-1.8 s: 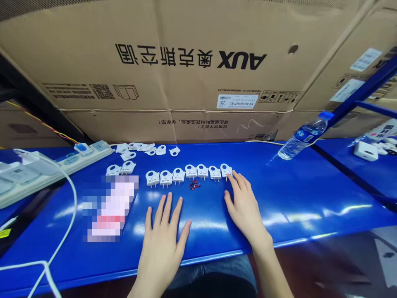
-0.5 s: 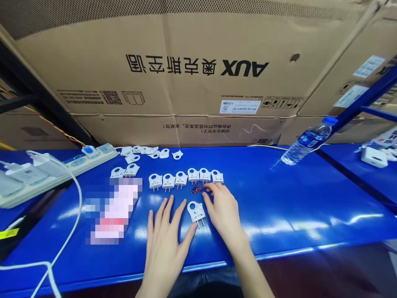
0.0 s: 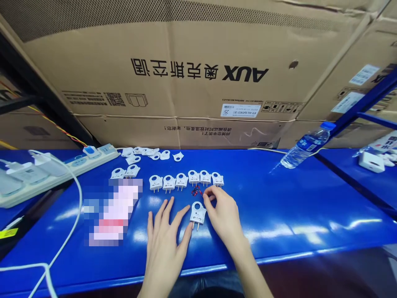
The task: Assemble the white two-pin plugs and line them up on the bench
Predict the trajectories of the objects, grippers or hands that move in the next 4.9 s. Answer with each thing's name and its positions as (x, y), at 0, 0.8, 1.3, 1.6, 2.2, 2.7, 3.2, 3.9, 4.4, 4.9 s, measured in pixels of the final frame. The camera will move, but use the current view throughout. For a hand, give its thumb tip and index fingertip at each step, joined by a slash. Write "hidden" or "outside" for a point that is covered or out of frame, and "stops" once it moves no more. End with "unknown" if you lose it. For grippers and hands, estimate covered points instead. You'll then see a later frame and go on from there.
white two-pin plug: (198, 214) (197, 215) (195, 216) (196, 217) (198, 215) (197, 214) (202, 216) (231, 181) stops
white two-pin plug: (218, 179) (218, 179) (218, 179) (218, 179) (218, 179) (218, 179) (218, 179) (218, 179) (212, 202) (200, 214)
left hand: (188, 221)/(189, 207) (192, 224)/(190, 212) (189, 226)/(191, 211) (190, 227)/(190, 216) (189, 226)/(191, 210) (188, 226)/(190, 211) (186, 225)/(189, 212) (187, 227)/(190, 213) (182, 225)/(189, 214) (195, 230)/(200, 216)
right hand: (206, 195)/(203, 198) (205, 206)/(197, 206) (200, 211)/(195, 216) (199, 211)/(194, 213) (201, 214)/(196, 206) (201, 215)/(197, 205) (203, 225)/(202, 224) (234, 181)/(233, 181) (216, 215)/(211, 209) (205, 198)/(197, 191)

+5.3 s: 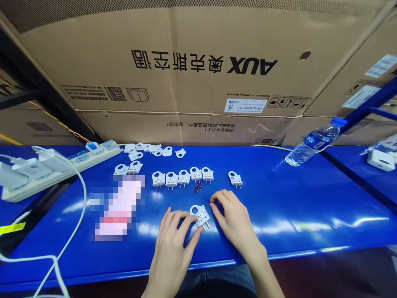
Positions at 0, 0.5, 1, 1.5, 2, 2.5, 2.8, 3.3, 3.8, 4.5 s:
white two-pin plug: (200, 215) (201, 213) (201, 213) (202, 212) (201, 213) (200, 212) (200, 211) (201, 210) (201, 210) (217, 200)
left hand: (197, 226)/(198, 222) (193, 224)/(199, 217) (194, 224)/(196, 218) (193, 225)/(194, 217) (194, 225)/(195, 215) (194, 225)/(194, 209) (192, 222)/(191, 206) (192, 222)/(194, 209) stops
right hand: (214, 202)/(211, 204) (208, 209)/(202, 208) (206, 212)/(201, 214) (204, 213)/(199, 216) (203, 212)/(199, 215) (206, 216)/(202, 208) (203, 219)/(202, 216) (204, 219)/(201, 217) (204, 218)/(201, 217) (221, 207)/(219, 205)

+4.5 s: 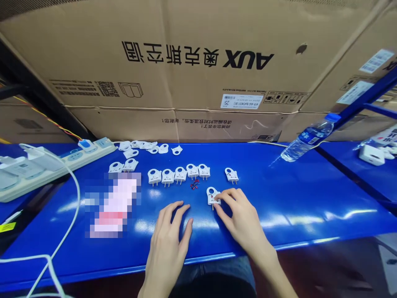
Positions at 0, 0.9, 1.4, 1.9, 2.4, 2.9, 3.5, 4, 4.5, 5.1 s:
white two-pin plug: (213, 196) (219, 173) stops
white two-pin plug: (203, 171) (203, 171) (206, 186) (197, 206) stops
small red wired component: hidden hidden hidden hidden (202, 196) (205, 203) (204, 205) (204, 200) (207, 203) (204, 202)
right hand: (217, 202)/(215, 201) (219, 177)/(215, 172) (208, 192)/(206, 193) (207, 191)/(197, 180) (205, 195)/(201, 196) (209, 206)/(209, 212) (206, 207)/(206, 212) (205, 202)/(203, 206) (206, 202)/(209, 209) (208, 203)/(201, 203)

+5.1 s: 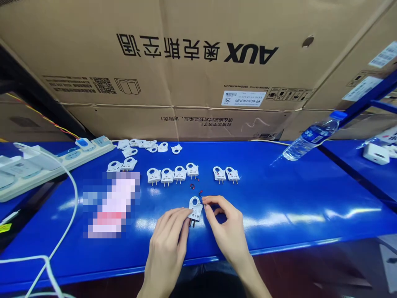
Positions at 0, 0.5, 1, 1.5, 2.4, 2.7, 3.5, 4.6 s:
white two-pin plug: (195, 209) (196, 210) (197, 211) (197, 211) (198, 211) (199, 209) (205, 174) hidden
small red wired component: (203, 203) (196, 208) hidden hidden hidden hidden hidden hidden
left hand: (187, 222)/(194, 213) (188, 221)/(194, 213) (189, 222)/(192, 214) (189, 221)/(193, 213) (188, 220)/(189, 208) (188, 220)/(192, 204) (188, 220)/(190, 207) (187, 221)/(189, 206)
right hand: (207, 204)/(201, 204) (198, 210)/(195, 209) (198, 210)/(193, 208) (198, 211)/(193, 209) (200, 217)/(196, 213) (201, 219)/(198, 214) (207, 179)/(206, 179) (198, 178)/(196, 175)

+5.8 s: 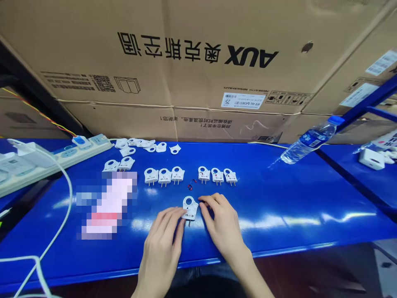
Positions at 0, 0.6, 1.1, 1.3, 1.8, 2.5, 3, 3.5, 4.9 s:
white two-pin plug: (190, 209) (190, 208) (191, 210) (191, 209) (191, 210) (192, 211) (193, 213) (194, 212) (191, 184)
small red wired component: (199, 201) (201, 203) (198, 202) (192, 207) (190, 210) hidden hidden hidden hidden
right hand: (203, 203)/(198, 200) (208, 204)/(202, 204) (202, 205)/(195, 199) (197, 209)/(191, 204) (195, 210)/(190, 208) (196, 209)/(187, 208) (203, 208)/(194, 203) (199, 211)/(193, 206) (197, 191)/(194, 188)

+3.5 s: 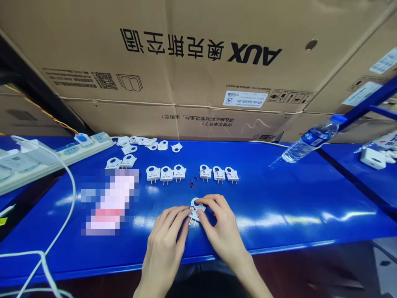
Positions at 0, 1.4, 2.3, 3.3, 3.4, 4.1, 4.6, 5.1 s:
white two-pin plug: (196, 209) (193, 181) (191, 172) stops
white two-pin plug: (179, 171) (179, 171) (179, 171) (179, 171) (179, 171) (179, 171) (179, 176) (174, 195)
left hand: (187, 221)/(192, 213) (184, 221)/(189, 210) (185, 221)/(190, 211) (187, 219)/(190, 210) (187, 219)/(190, 210) (181, 198)/(182, 185) (178, 192)/(181, 180) (181, 206)/(177, 196)
right hand: (201, 208)/(195, 203) (199, 189)/(196, 186) (197, 175)/(195, 172) (191, 174)/(190, 171) (191, 174)/(190, 171) (202, 186)/(197, 181) (200, 190)/(199, 192) (200, 200)/(195, 197)

